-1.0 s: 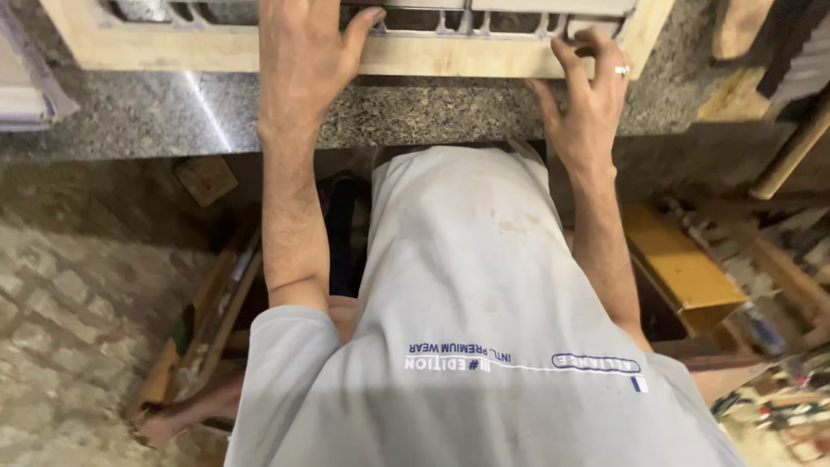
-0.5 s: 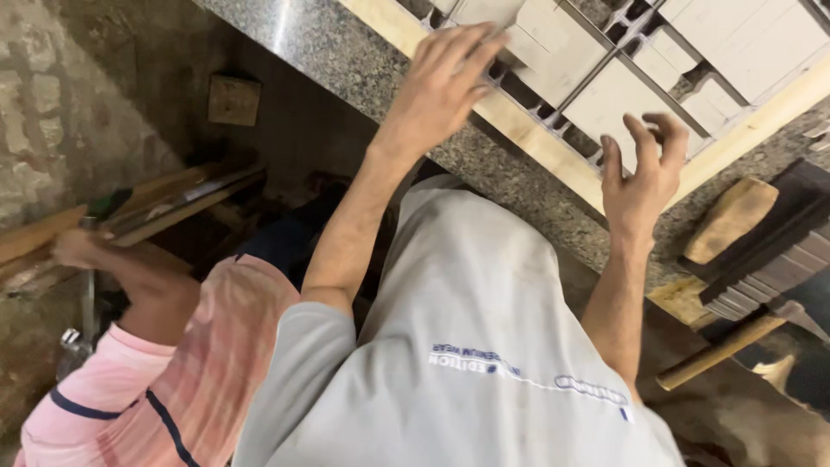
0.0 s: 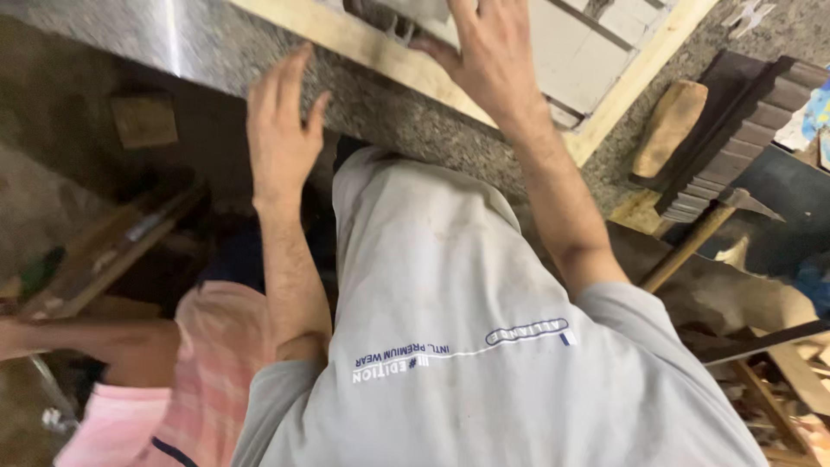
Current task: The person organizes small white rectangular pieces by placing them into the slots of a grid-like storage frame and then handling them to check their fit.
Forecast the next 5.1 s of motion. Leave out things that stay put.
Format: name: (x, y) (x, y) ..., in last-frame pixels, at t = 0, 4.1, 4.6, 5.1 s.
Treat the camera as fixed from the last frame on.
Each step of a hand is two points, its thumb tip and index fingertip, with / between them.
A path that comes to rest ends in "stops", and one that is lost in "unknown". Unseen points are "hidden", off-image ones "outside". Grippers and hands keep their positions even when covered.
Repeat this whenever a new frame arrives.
left hand: (326, 97)/(308, 54) (390, 8)/outside (385, 19)/outside (385, 17)/outside
right hand: (430, 53)/outside (592, 65)/(631, 54) unknown

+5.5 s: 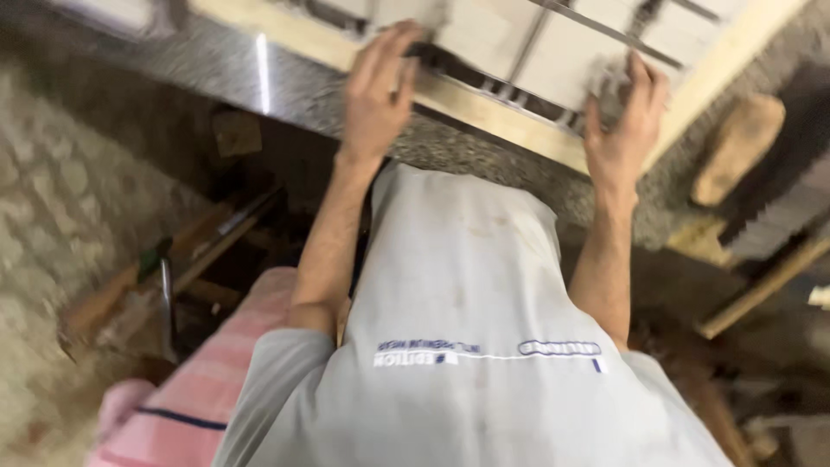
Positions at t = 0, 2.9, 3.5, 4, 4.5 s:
small white notched piece: hidden (328, 55) (418, 95) (625, 129) hidden
small white notched piece with blue marks: hidden hidden (332, 64) (523, 122) (585, 83)
small white notched piece with blue marks: hidden hidden (355, 82) (536, 137) hidden
left hand: (409, 62)/(409, 31) outside (331, 80)/(345, 63) (528, 140)/(534, 121) (590, 94)/(582, 61)
right hand: (593, 96)/(628, 53) (325, 83)/(326, 49) (405, 117)/(425, 90) (607, 125)/(639, 106) (617, 108)/(652, 96)

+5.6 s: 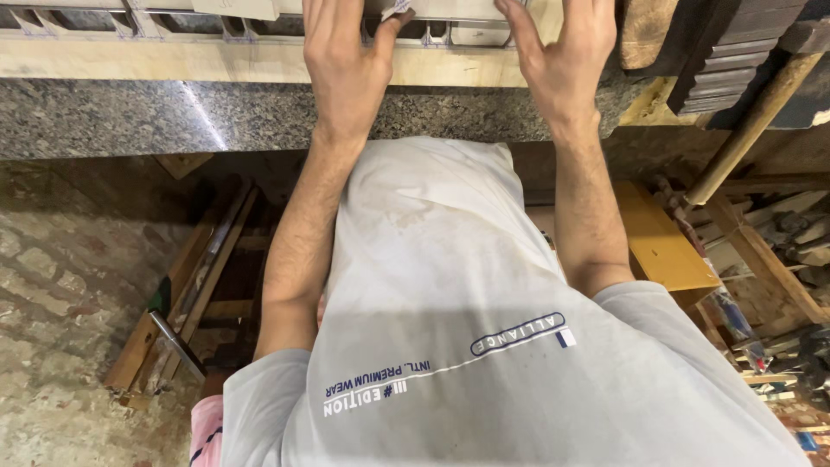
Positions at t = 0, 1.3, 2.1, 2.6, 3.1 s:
small white notched piece with blue marks: (398, 8) (466, 43) (401, 51) (397, 23) hidden
small white notched piece with blue marks: hidden (469, 86) (538, 105) (518, 47) (489, 34)
left hand: (394, 15)/outside (433, 99)/(446, 63) (403, 74)/(384, 25) (407, 27)/(384, 7) unknown
right hand: (503, 9)/outside (501, 70)/(490, 18) (557, 112)/(572, 61) (561, 31)/(522, 28) (526, 25)/(507, 11)

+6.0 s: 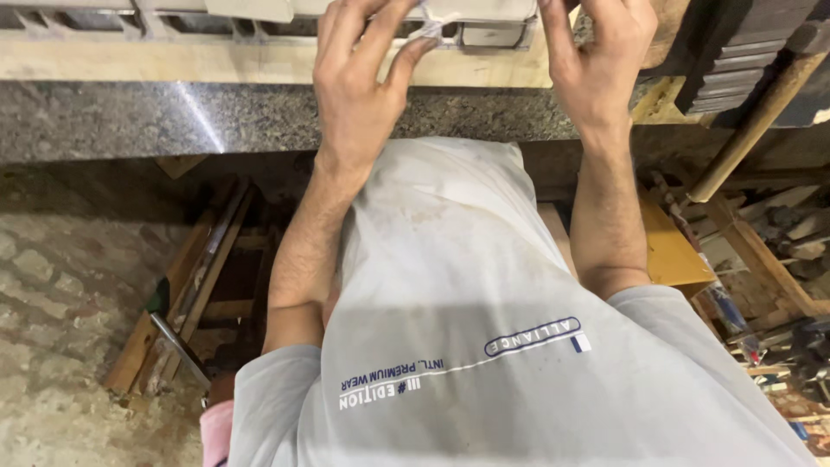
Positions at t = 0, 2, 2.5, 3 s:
stack of white rectangular pieces: (252, 9) hidden (315, 5) outside
small white notched piece with blue marks: (434, 22) (106, 41) (90, 7) outside
left hand: (428, 42)/outside (133, 69)/(53, 37) (112, 16)/outside (134, 16)/outside

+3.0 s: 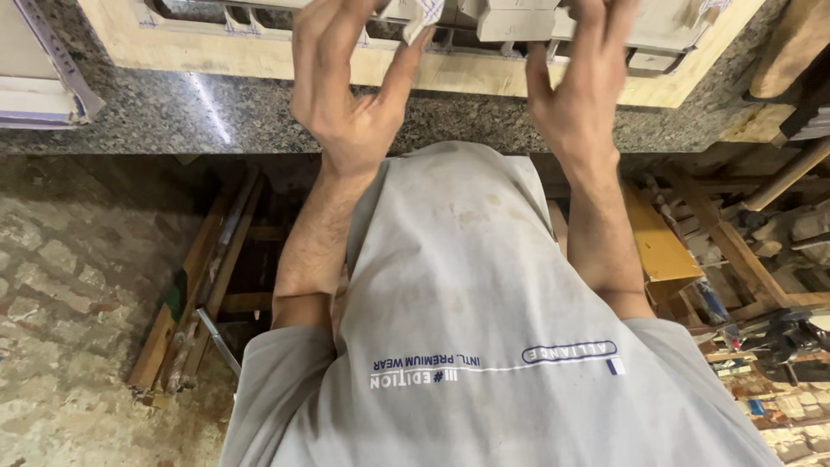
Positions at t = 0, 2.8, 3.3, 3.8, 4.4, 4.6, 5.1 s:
small white notched piece with blue marks: (421, 17) hidden hidden hidden (444, 83) (360, 67) (246, 3)
left hand: (422, 32)/outside outside outside (535, 63)/(547, 39) (448, 112)/(415, 69) (369, 85)/(324, 59) (270, 23)/outside
right hand: (542, 42)/outside outside unknown

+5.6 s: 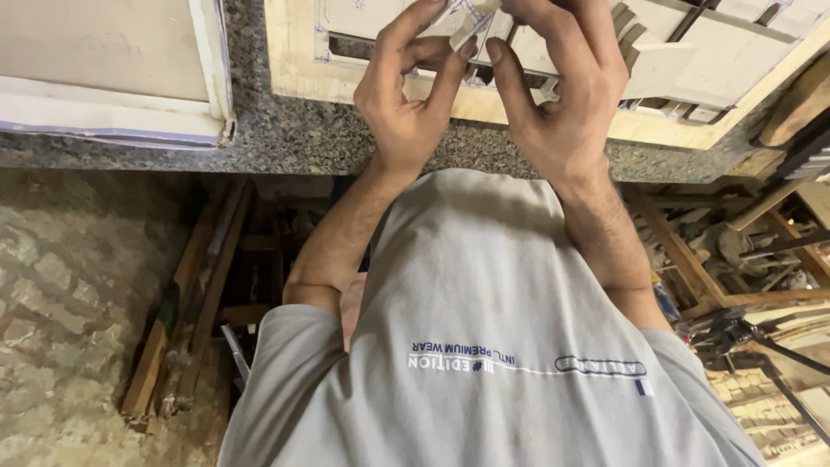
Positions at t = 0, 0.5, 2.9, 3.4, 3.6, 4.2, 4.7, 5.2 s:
small white notched piece with blue marks: (469, 22) (481, 48) hidden hidden hidden hidden hidden hidden
left hand: (456, 46)/(429, 5) (471, 74)/(456, 39) (372, 17)/outside (376, 15)/outside (381, 13)/outside (413, 46)/(422, 22) (535, 124)/(542, 107) (600, 181)/(609, 164)
right hand: (504, 41)/(516, 10) (492, 56)/(501, 37) unknown

